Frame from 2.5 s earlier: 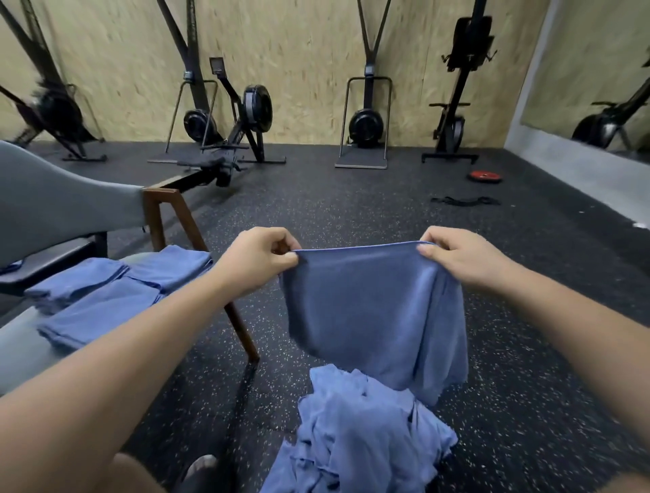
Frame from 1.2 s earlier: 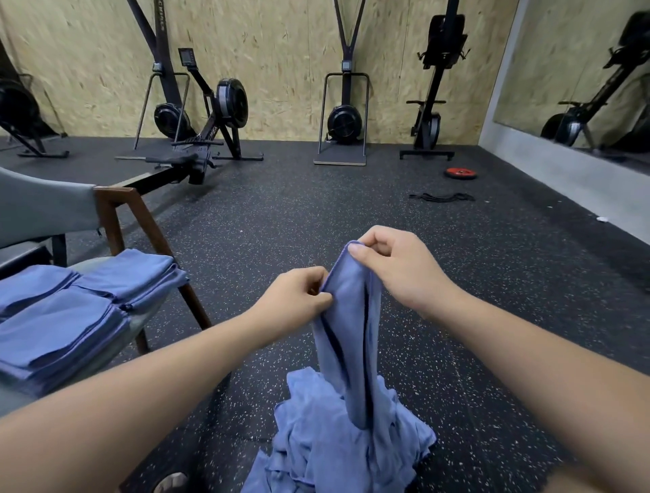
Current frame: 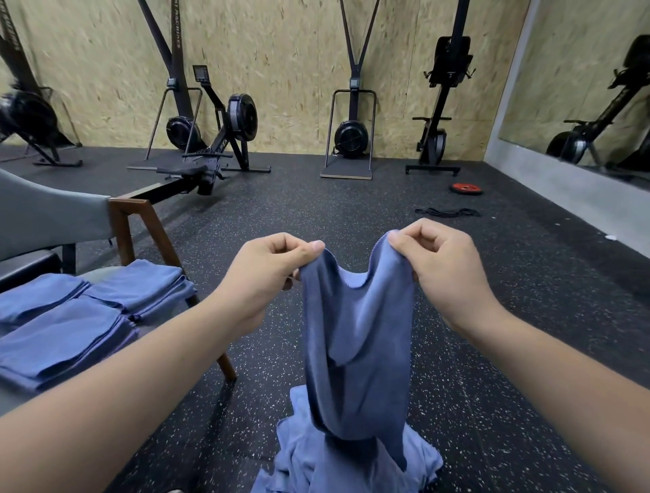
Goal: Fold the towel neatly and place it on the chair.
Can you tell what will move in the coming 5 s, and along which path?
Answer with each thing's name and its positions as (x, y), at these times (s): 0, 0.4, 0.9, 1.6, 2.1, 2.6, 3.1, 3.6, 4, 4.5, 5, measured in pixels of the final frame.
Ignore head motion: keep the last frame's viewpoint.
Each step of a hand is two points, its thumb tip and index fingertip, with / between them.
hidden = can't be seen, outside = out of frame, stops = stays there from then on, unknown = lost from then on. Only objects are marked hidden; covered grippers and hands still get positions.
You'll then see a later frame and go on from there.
blue towel: (360, 346) (356, 355) (339, 355) (337, 352) (349, 355) (332, 367) (334, 351) (347, 340) (354, 344) (357, 376) (375, 359)
left hand: (320, 245)/(310, 258) (339, 255)/(350, 252) (334, 252)/(334, 247) (324, 267)/(332, 260) (319, 273)/(329, 266) (329, 271)/(335, 265) (305, 259)/(314, 255) (304, 259)/(311, 257) (317, 264)/(325, 256) (359, 285)/(350, 273) (362, 315)/(352, 296)
right hand: (393, 235)/(395, 252) (356, 253)/(364, 262) (360, 262)/(341, 256) (351, 308)/(352, 285) (373, 313)/(372, 313) (328, 324)/(333, 318) (369, 315)/(376, 308) (393, 275)/(412, 277) (399, 274)/(389, 242) (354, 300)/(368, 291) (371, 273)/(391, 273)

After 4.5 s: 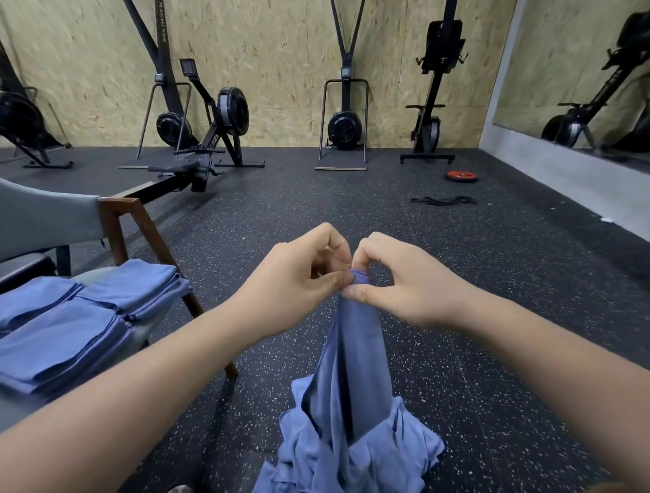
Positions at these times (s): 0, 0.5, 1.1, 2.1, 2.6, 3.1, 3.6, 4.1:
blue towel: (352, 366) (371, 349) (401, 325) (368, 366) (365, 297) (358, 301) (359, 309) (356, 355)
left hand: (352, 275)/(342, 264) (357, 306)/(346, 286) (354, 328)/(346, 343) (345, 317)/(343, 312) (305, 296)/(298, 305) (264, 289)/(261, 294) (264, 287)/(253, 291) (285, 295)/(281, 297)
right hand: (347, 291)/(362, 281) (364, 263)/(384, 262) (405, 225)/(422, 226) (376, 292)/(378, 292) (417, 258)/(419, 262) (433, 272)/(435, 276) (438, 285)/(438, 289) (399, 307)/(406, 301)

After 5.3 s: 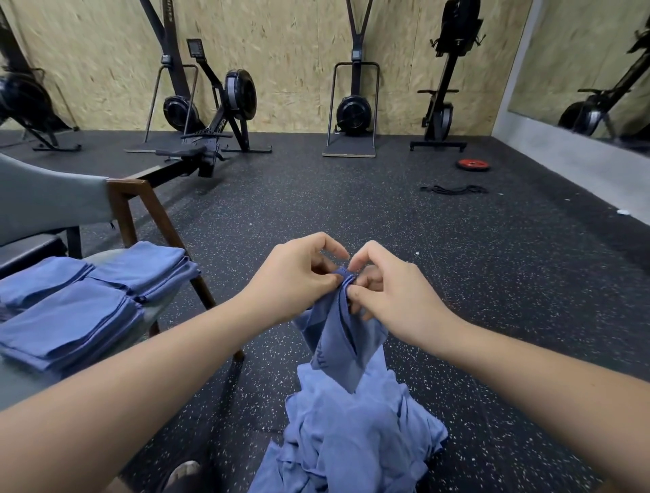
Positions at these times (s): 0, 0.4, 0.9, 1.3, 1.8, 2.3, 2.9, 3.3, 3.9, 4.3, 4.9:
blue towel: (342, 330) (332, 344) (359, 328) (371, 307) (374, 315) (378, 307) (380, 316) (387, 318) (350, 314) (361, 328) (355, 291)
left hand: (335, 277)/(345, 262) (331, 278)/(343, 261) (334, 285)/(335, 249) (325, 290)/(325, 289) (326, 290)/(324, 267) (323, 277)/(328, 271) (347, 282)/(333, 280) (338, 301)/(330, 294) (320, 276)/(305, 273) (303, 268)/(319, 276) (322, 249)/(303, 244)
right hand: (356, 289)/(356, 275) (348, 290)/(350, 283) (364, 266)/(369, 264) (385, 250)/(390, 245) (390, 249)/(396, 246) (386, 249)/(392, 245) (383, 247)/(389, 244) (386, 251)/(394, 246) (389, 270)/(384, 250) (397, 265)/(392, 258) (402, 247)/(395, 232)

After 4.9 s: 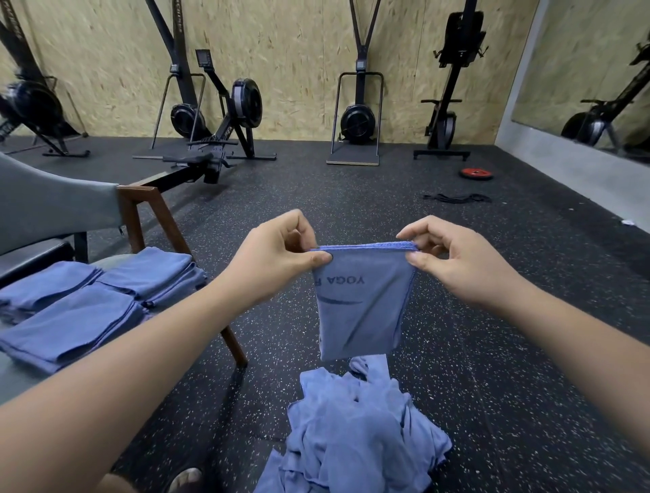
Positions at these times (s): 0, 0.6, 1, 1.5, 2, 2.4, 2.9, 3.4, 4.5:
blue towel: (362, 300) (326, 359) (370, 350) (390, 285) (370, 263) (365, 281) (362, 309) (346, 294) (392, 273)
left hand: (329, 258)/(310, 252) (359, 299)/(353, 276) (367, 348)/(373, 313) (327, 303)/(310, 308) (284, 217)/(288, 236) (292, 234)/(280, 253) (352, 254)/(346, 270) (341, 262)/(342, 258) (397, 338)/(389, 316)
right hand: (408, 257)/(401, 242) (345, 316)/(348, 297) (357, 287)/(360, 284) (433, 221)/(439, 228) (449, 215)/(452, 231) (433, 224)/(440, 244) (367, 256)/(378, 270) (374, 262)/(364, 254) (400, 251)/(406, 238)

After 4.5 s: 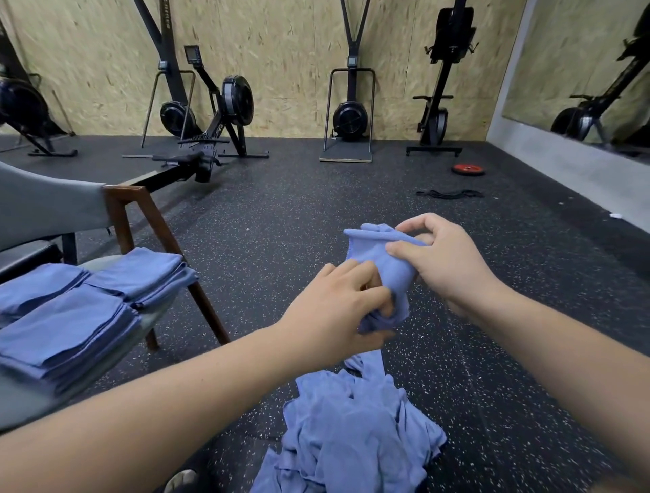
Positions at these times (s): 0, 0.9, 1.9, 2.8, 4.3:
blue towel: (384, 269) (373, 277) (279, 310) (40, 252) (32, 279)
left hand: (389, 335)/(381, 313) (336, 303)/(339, 273) (264, 278)/(272, 268) (19, 246)/(13, 255) (274, 365)/(275, 365)
right hand: (392, 248)/(398, 234) (399, 251)/(407, 246) (306, 318)/(298, 302) (82, 247)/(91, 249) (303, 356)/(308, 360)

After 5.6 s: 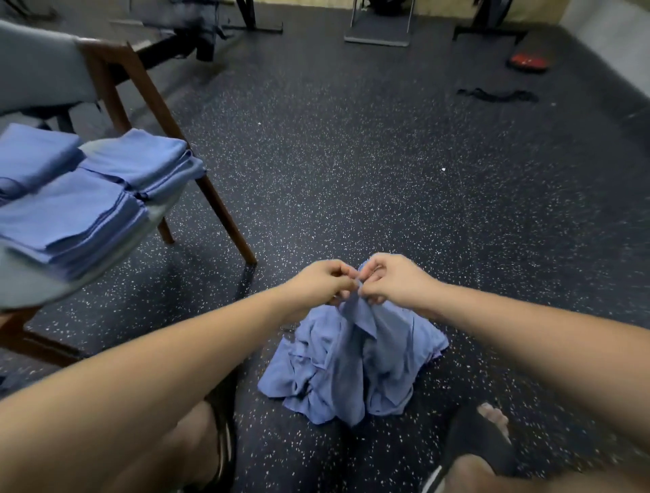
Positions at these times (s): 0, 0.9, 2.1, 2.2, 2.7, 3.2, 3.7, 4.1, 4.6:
blue towel: (361, 341) (365, 254) (386, 281) (398, 282) (374, 262) (357, 277) (388, 245) (337, 254) (379, 244)
left hand: (353, 288)/(357, 283) (373, 147)/(373, 157) (367, 177)/(354, 179) (387, 192)/(370, 197) (365, 187)/(360, 185) (384, 163)/(369, 162) (376, 193)/(375, 151) (382, 137)/(375, 144) (377, 211)/(351, 206)
right hand: (368, 296)/(364, 283) (403, 159)/(400, 156) (397, 180)/(394, 188) (401, 179)/(398, 186) (438, 172)/(423, 172) (376, 213)/(376, 179) (412, 175)/(407, 169) (378, 176)/(380, 167) (427, 121)/(416, 136)

